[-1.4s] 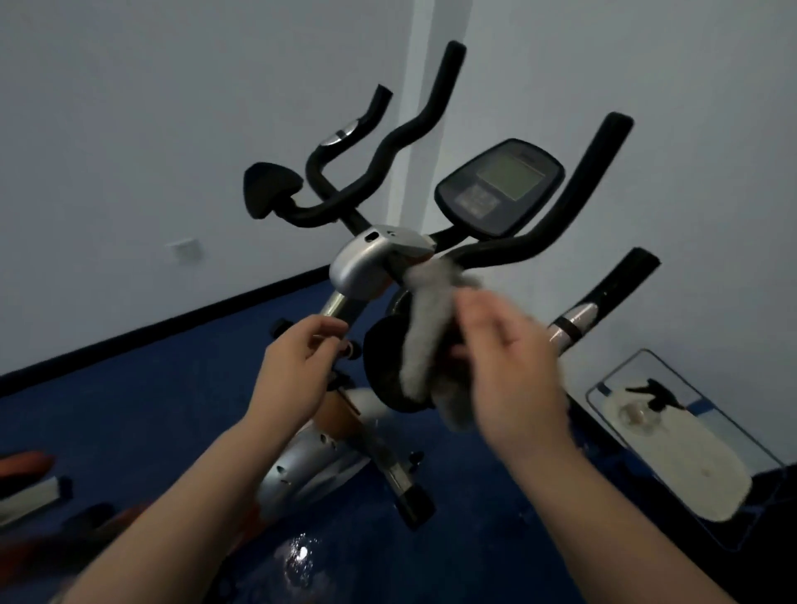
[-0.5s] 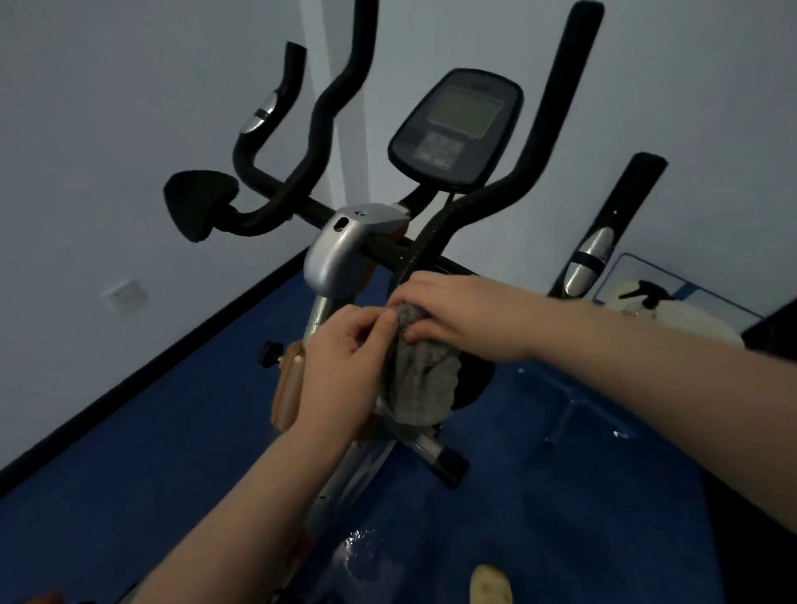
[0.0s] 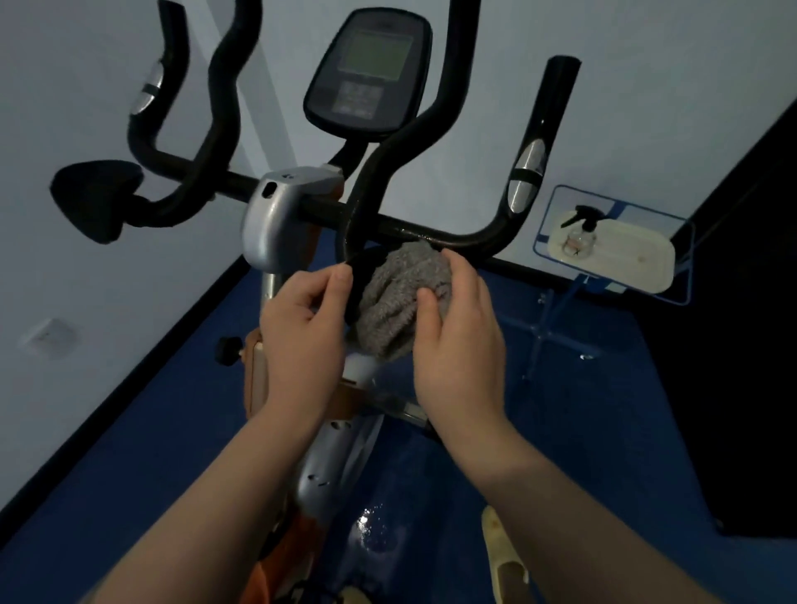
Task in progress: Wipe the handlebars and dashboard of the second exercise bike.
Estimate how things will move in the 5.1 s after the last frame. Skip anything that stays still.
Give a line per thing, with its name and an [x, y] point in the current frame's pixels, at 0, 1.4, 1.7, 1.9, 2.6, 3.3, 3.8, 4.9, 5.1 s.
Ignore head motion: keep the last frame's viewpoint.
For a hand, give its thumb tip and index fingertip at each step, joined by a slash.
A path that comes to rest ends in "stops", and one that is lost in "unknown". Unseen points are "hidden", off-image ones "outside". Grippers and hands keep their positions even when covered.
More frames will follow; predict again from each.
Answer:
grey cleaning cloth: [402, 296] [385, 304] [400, 297] [411, 304] [395, 285] [439, 275] [468, 258] [494, 277] [553, 200]
left hand: [340, 267]/[356, 269] [339, 271]/[350, 267] [361, 265]/[373, 234] [358, 270]/[367, 231] [344, 284]/[350, 240] [378, 232]/[380, 214] [365, 232]/[369, 214] [410, 211]/[422, 193] [450, 179]/[456, 172]
right hand: [424, 283]/[442, 243] [364, 244]/[385, 243] [420, 269]/[423, 238] [435, 303]/[449, 257] [381, 321]/[367, 294] [437, 262]/[437, 241] [433, 230]/[425, 240] [456, 227]/[485, 234] [510, 124]/[523, 139]

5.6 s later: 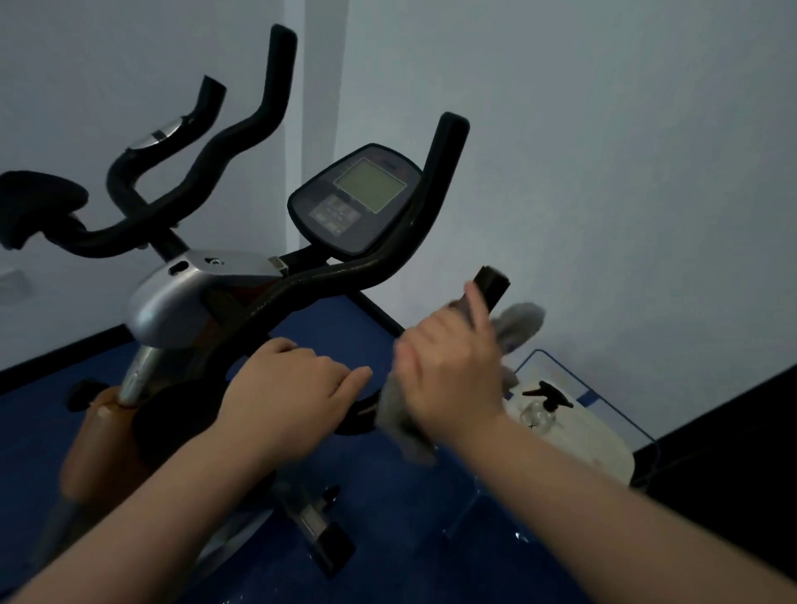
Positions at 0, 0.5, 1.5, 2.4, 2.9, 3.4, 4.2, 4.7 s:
grey cleaning cloth: [405, 405] [388, 443] [488, 271] [421, 406] [343, 436] [324, 452] [260, 362] [271, 349]
left hand: [369, 359]/[341, 394] [352, 386]/[325, 411] [374, 375]/[339, 404] [326, 341]/[328, 361] [185, 364]/[198, 356] [171, 363]/[191, 347] [168, 365]/[148, 342] [163, 368]/[147, 349]
right hand: [407, 333]/[413, 350] [395, 353]/[404, 360] [531, 246]/[494, 246] [415, 353]/[399, 337] [341, 426]/[348, 403] [244, 358]/[268, 360] [246, 348]/[216, 328] [278, 319]/[220, 320]

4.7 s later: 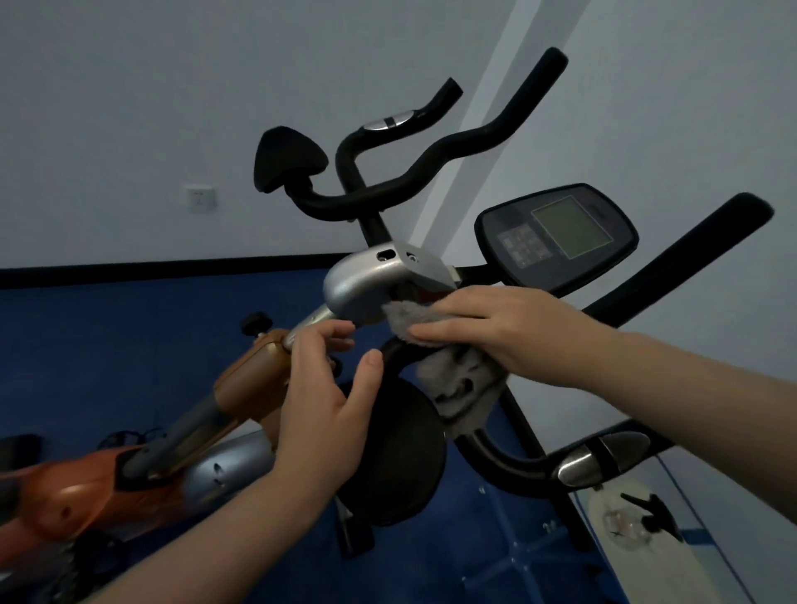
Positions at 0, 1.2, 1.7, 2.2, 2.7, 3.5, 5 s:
grey cleaning cloth: [451, 367] [478, 325] [504, 329] [666, 227] [646, 249] [612, 298] [443, 304]
left hand: [374, 354]/[357, 326] [451, 341]/[461, 302] [478, 332]/[481, 303] [553, 296]/[523, 323] [535, 313]/[534, 316] [499, 312]/[518, 291] [404, 355]/[411, 336]
right hand: [465, 339]/[417, 321] [497, 342]/[463, 301] [534, 349]/[508, 294] [652, 249]/[670, 220] [620, 284]/[630, 265] [629, 299]/[639, 272] [432, 330]/[439, 295]

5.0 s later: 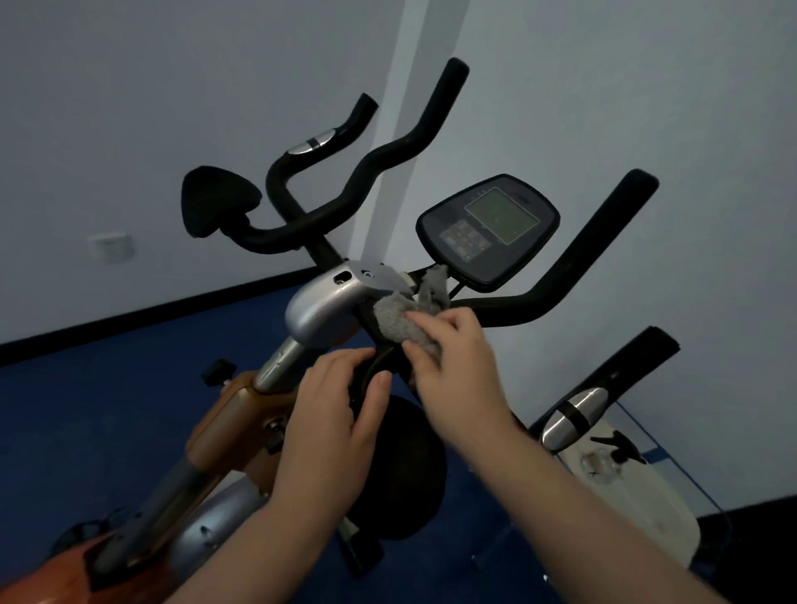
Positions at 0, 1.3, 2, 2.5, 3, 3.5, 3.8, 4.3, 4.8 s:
grey cleaning cloth: [408, 315] [624, 199] [669, 201] [640, 225] [599, 201] [551, 265] [539, 313] [402, 312] [410, 273]
left hand: [386, 374]/[387, 353] [608, 193]/[635, 184] [604, 207]/[616, 188] [601, 245]/[600, 218] [542, 298]/[523, 292] [505, 304]/[497, 282] [431, 329]/[440, 275] [365, 352]/[379, 330] [357, 361]/[377, 359]
right hand: [404, 342]/[402, 307] [620, 236]/[613, 222] [665, 186]/[692, 178] [625, 224]/[649, 223] [611, 220]/[604, 201] [559, 271]/[554, 249] [559, 269]/[553, 259] [402, 339]/[394, 303] [419, 282]/[393, 279]

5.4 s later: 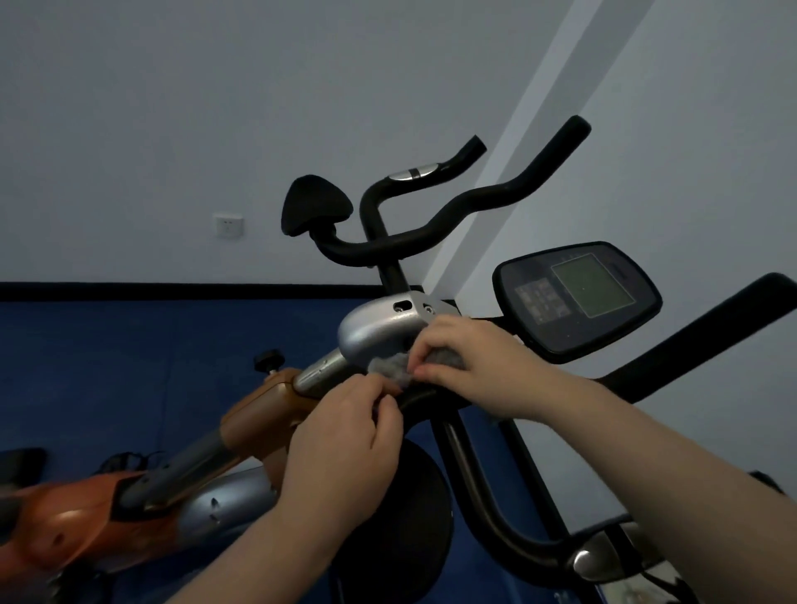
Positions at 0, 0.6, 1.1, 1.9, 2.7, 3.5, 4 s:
grey cleaning cloth: [405, 366] [338, 324] [401, 317] [432, 285] [556, 286] [557, 340] [538, 281]
left hand: [393, 396]/[409, 400] [402, 405]/[409, 395] [402, 407]/[411, 397] [400, 256]/[418, 254] [439, 281]/[447, 285] [439, 289]/[441, 299] [438, 291]/[441, 302]
right hand: [409, 373]/[407, 369] [333, 326]/[317, 322] [403, 350]/[382, 350] [431, 297]/[431, 305] [533, 312]/[543, 304] [548, 317]/[586, 281] [521, 251]/[557, 229]

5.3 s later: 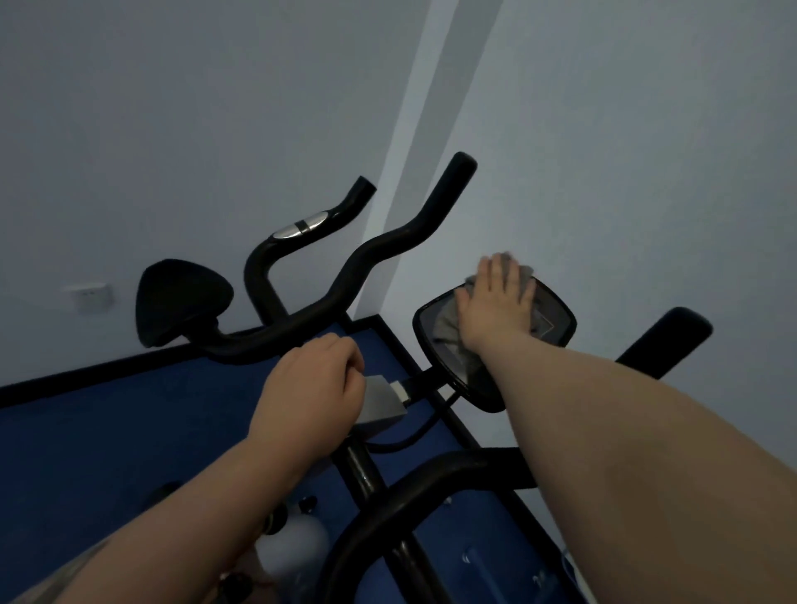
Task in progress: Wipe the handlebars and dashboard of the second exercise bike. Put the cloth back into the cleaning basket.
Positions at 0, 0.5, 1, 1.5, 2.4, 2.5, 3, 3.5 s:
grey cleaning cloth: [473, 318] [435, 369] [315, 402] [238, 603] outside outside outside outside
left hand: [351, 360]/[360, 367] [314, 350]/[334, 343] [252, 415]/[264, 396] [117, 532]/[135, 500] outside outside outside outside
right hand: [464, 286]/[488, 256] [441, 325]/[432, 330] [293, 378]/[309, 373] [136, 536]/[149, 526] outside outside outside outside

